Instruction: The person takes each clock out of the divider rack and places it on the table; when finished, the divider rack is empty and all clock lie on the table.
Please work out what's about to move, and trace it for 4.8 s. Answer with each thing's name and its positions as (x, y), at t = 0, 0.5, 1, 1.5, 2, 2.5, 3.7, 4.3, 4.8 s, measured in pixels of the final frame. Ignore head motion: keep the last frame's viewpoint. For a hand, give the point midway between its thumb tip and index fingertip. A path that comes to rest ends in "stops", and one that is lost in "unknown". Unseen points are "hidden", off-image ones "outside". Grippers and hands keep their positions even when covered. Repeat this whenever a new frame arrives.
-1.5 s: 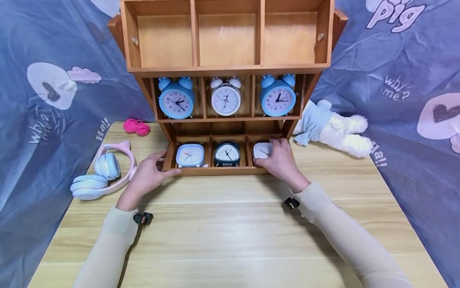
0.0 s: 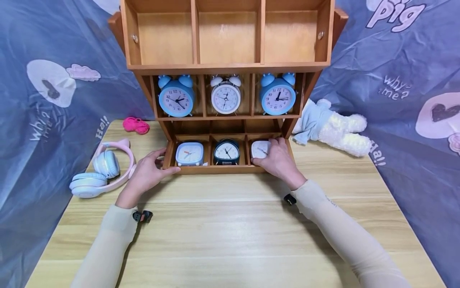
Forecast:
white square alarm clock: (265, 151) (265, 150) (267, 148) (268, 147) (271, 147) (285, 148) (308, 151) stops
right hand: (267, 150) (268, 148) (270, 146) (272, 145) (275, 145) (290, 146) (315, 148) (314, 152) (313, 152)

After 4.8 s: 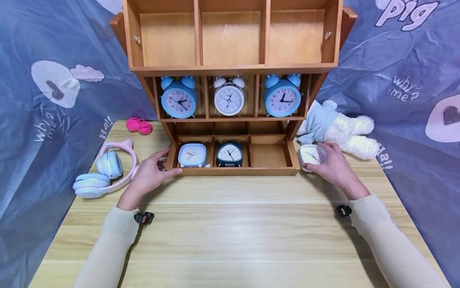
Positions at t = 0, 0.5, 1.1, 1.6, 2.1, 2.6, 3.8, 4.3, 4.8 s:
right hand: (318, 154) (319, 153) (320, 148) (297, 147) (266, 145) (241, 149) (229, 153) stops

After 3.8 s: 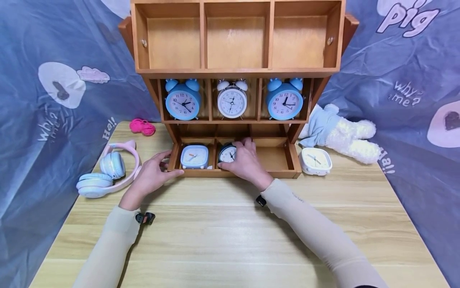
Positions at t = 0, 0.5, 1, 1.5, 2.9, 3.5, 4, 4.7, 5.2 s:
dark green alarm clock: (231, 156) (231, 156) (232, 154) (233, 153) (258, 154) (273, 159) (293, 163) (322, 162) (341, 163)
right hand: (231, 155) (229, 155) (230, 155) (231, 153) (257, 154) (274, 158) (294, 161) (327, 158) (347, 157)

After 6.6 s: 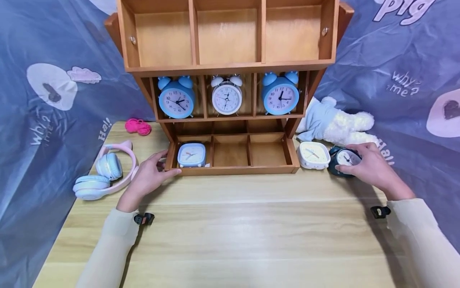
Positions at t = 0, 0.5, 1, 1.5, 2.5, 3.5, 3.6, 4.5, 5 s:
right hand: (349, 157) (350, 156) (350, 155) (354, 155) (311, 153) (250, 154) (244, 154) (196, 148) (189, 149)

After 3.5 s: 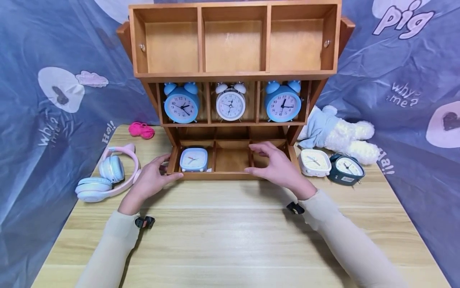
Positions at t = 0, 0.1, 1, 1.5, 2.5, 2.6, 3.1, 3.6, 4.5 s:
right hand: (252, 159) (246, 159) (199, 152) (192, 153) (190, 157) (190, 157) (188, 159) (188, 158) (187, 155)

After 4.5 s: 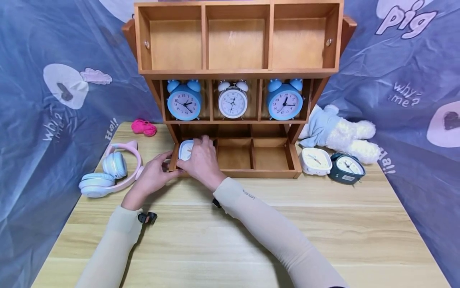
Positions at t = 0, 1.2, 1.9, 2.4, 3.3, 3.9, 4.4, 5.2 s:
light blue square alarm clock: (192, 152) (187, 165) (189, 181) (190, 189) (189, 192) stops
right hand: (189, 152) (184, 166) (186, 183) (186, 191) (184, 193) (185, 190) (186, 188) (207, 169)

